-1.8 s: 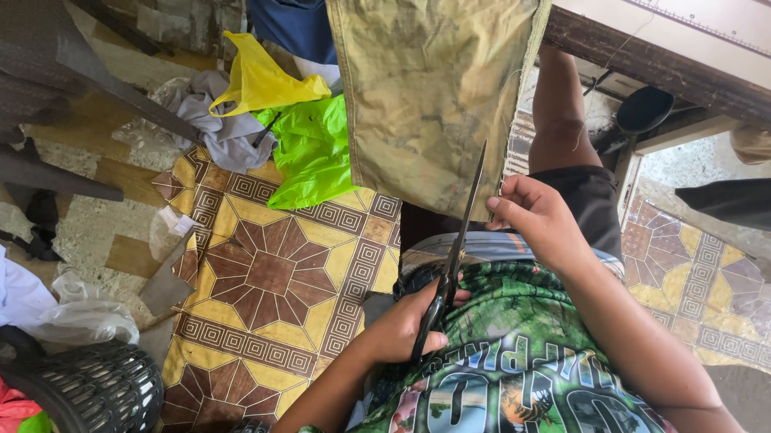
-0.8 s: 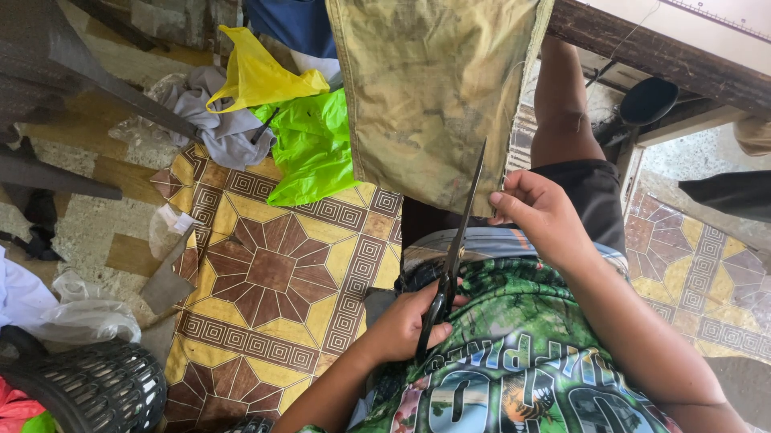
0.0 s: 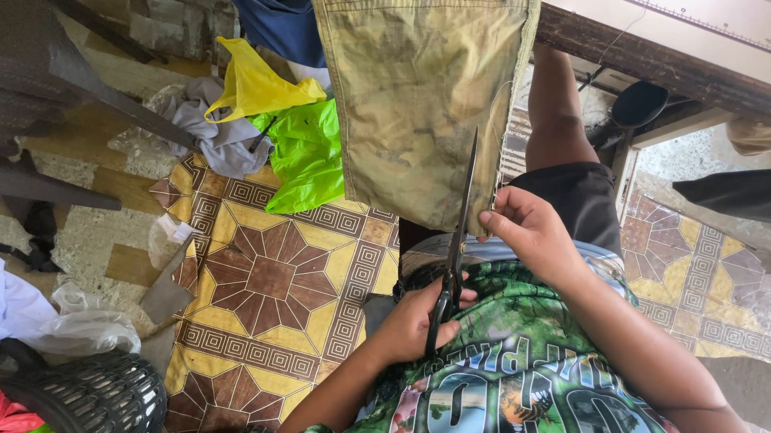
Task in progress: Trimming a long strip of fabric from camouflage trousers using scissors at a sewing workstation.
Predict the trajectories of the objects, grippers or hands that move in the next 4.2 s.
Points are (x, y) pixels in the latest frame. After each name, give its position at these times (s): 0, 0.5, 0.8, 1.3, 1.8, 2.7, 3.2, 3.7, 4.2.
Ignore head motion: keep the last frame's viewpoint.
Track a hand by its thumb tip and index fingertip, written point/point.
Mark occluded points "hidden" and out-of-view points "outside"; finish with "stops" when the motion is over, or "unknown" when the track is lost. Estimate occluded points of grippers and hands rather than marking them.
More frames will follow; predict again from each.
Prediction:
black tailor's scissors: (457, 249) (456, 243) (461, 234) (460, 233) (465, 207) (462, 192) (469, 190) (470, 169) (468, 176)
camouflage trousers: (422, 102) (427, 94) (426, 91) (427, 89) (428, 71) (437, 26) (428, 27) (421, 23) (419, 17)
left hand: (456, 324)/(468, 279) (457, 325)/(466, 276) (461, 317)/(470, 259) (465, 306)/(470, 273) (468, 292)/(476, 249) (467, 273)/(471, 234) (475, 268)/(476, 245) (478, 246)/(472, 237) (481, 254)/(477, 245)
right hand: (481, 214)/(494, 222) (480, 168)/(502, 176) (481, 180)/(497, 186) (482, 177)/(499, 183) (478, 190)/(490, 193) (476, 199)/(488, 199) (474, 203)/(485, 204) (475, 206)/(485, 206) (501, 95)/(509, 81)

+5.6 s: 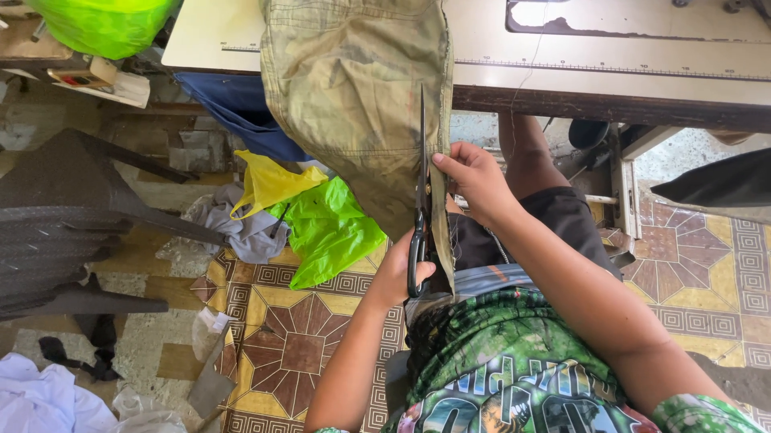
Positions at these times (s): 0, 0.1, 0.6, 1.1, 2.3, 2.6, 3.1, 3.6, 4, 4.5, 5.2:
black tailor's scissors: (422, 195) (422, 195) (428, 194) (422, 195) (424, 179) (417, 167) (423, 166) (419, 163) (416, 150) stops
camouflage trousers: (361, 102) (361, 102) (363, 103) (361, 100) (360, 90) (358, 84) (361, 82) (362, 75) (361, 73) (361, 66) (361, 65)
left hand: (440, 261)/(438, 240) (441, 260)/(440, 238) (446, 258)/(441, 252) (440, 258)/(433, 249) (445, 241)/(435, 239) (434, 235)/(426, 226) (442, 229)/(431, 228) (429, 237)/(420, 231) (429, 223)/(421, 219) (424, 217)/(421, 197) (424, 217)/(414, 218)
right hand: (433, 157)/(438, 163) (433, 157)/(438, 164) (437, 155)/(441, 161) (434, 162)/(438, 168) (436, 162)/(439, 168) (430, 169)/(435, 175) (436, 170)/(442, 175) (440, 107)/(443, 109) stops

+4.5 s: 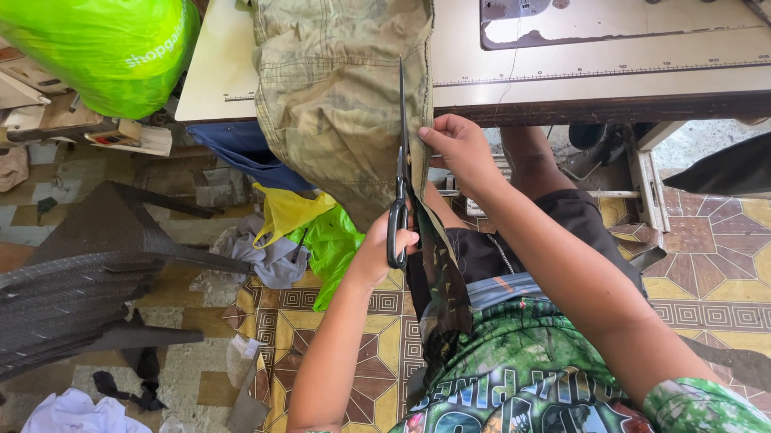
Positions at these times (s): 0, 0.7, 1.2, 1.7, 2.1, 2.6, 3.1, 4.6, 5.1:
black tailor's scissors: (402, 166) (404, 168) (401, 161) (405, 161) (402, 148) (406, 140) (404, 128) (408, 111) (414, 97)
camouflage trousers: (345, 101) (345, 100) (344, 101) (346, 101) (345, 84) (346, 91) (345, 93) (342, 84) (338, 81)
left hand: (420, 235)/(418, 215) (420, 235)/(411, 237) (417, 228)/(414, 209) (419, 225)/(414, 223) (414, 212)/(413, 190) (417, 203)/(420, 188) (413, 186)/(417, 170) (411, 169)/(421, 154) (423, 156)/(424, 149)
right hand: (420, 131)/(424, 133) (421, 131)/(425, 133) (423, 139)/(425, 141) (425, 140)/(427, 142) (424, 143)/(428, 144) (426, 144)/(429, 145) (428, 148)/(431, 148) (440, 168)/(442, 167) (443, 176)/(447, 174)

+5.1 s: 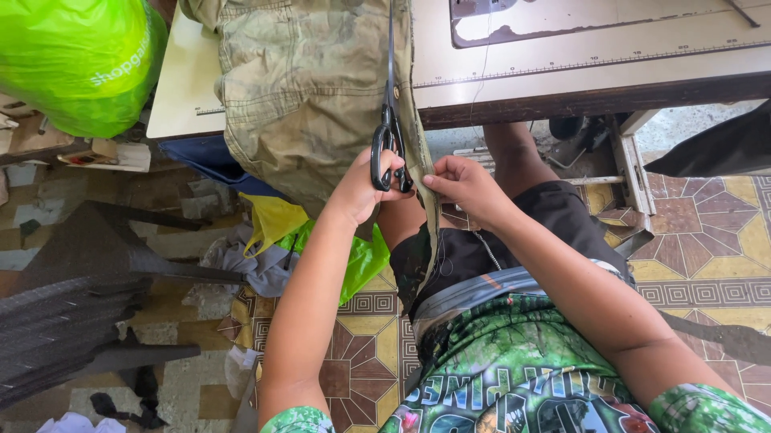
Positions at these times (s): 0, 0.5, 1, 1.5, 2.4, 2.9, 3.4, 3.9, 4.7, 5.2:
black tailor's scissors: (390, 102) (389, 108) (386, 101) (387, 91) (385, 114) (272, 96) (280, 54) (259, 59) (410, 232) (412, 193)
camouflage trousers: (311, 91) (310, 91) (308, 89) (309, 86) (309, 89) (324, 94) (331, 94) (327, 100) (331, 111) (326, 107)
left hand: (403, 162)/(404, 153) (405, 165)/(402, 162) (398, 162)/(402, 154) (399, 150)/(403, 139) (394, 177)/(398, 158) (326, 157)/(309, 108) (319, 88)/(296, 57) (305, 93)/(289, 65) (410, 296)/(418, 251) (418, 259)/(426, 223)
right hand: (425, 181)/(428, 179) (428, 183)/(431, 182) (430, 189)/(433, 187) (428, 190)/(432, 190) (439, 195)/(441, 194) (486, 226)/(491, 225) (491, 177)/(489, 164) (432, 118)/(443, 130) (433, 125)/(442, 116) (436, 129)/(445, 125)

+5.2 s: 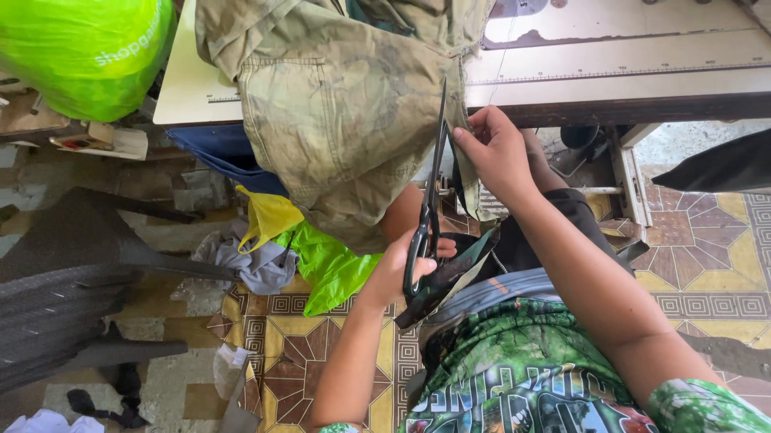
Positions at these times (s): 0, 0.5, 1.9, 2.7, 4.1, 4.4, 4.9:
black tailor's scissors: (431, 195) (435, 163) (437, 129) (442, 118) (444, 129) (439, 139) (433, 168)
camouflage trousers: (347, 102) (349, 94) (349, 81) (349, 80) (349, 81) (350, 82) (363, 93)
left hand: (436, 262)/(443, 226) (439, 233)/(446, 198) (449, 192)/(457, 177) (449, 178)/(459, 169) (446, 189)/(456, 184) (440, 200)/(449, 194) (429, 231)/(441, 214)
right hand: (458, 131)/(467, 127) (457, 130)/(468, 130) (457, 134)/(467, 132) (463, 135)/(473, 136) (462, 51)/(474, 74) (461, 66)/(471, 86) (474, 119)/(474, 132)

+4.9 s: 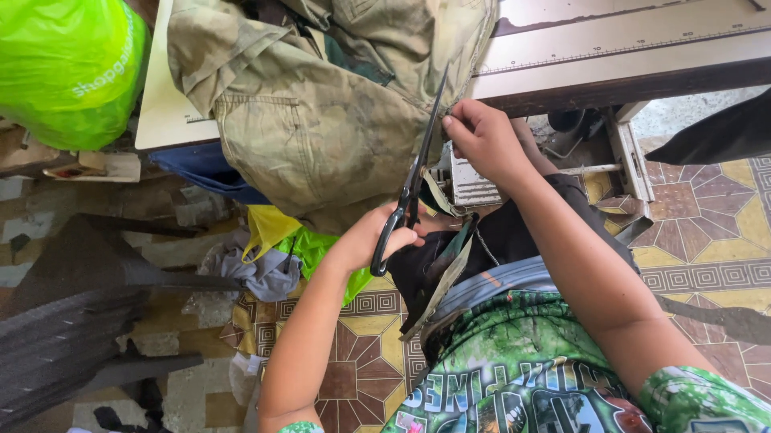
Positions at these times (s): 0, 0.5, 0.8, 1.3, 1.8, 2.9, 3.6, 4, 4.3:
black tailor's scissors: (413, 173) (425, 164) (425, 161) (434, 150) (433, 142) (424, 143) (430, 142) (433, 141) (395, 208)
camouflage trousers: (335, 106) (339, 100) (339, 100) (341, 102) (341, 98) (344, 89) (340, 91) (341, 79) (353, 64)
left hand: (414, 238)/(426, 218) (424, 229)/(437, 212) (424, 226)/(438, 212) (433, 221)/(447, 206) (422, 208)/(436, 198) (410, 210)/(420, 194) (419, 207)/(429, 205) (422, 210)/(433, 199) (392, 250)/(402, 239)
right hand: (449, 121)/(451, 133) (454, 119)/(458, 132) (454, 120)/(458, 132) (460, 120)/(466, 132) (460, 119)/(468, 131) (450, 121)/(459, 129) (457, 119)/(465, 128) (462, 125)/(470, 133) (475, 122)/(476, 132)

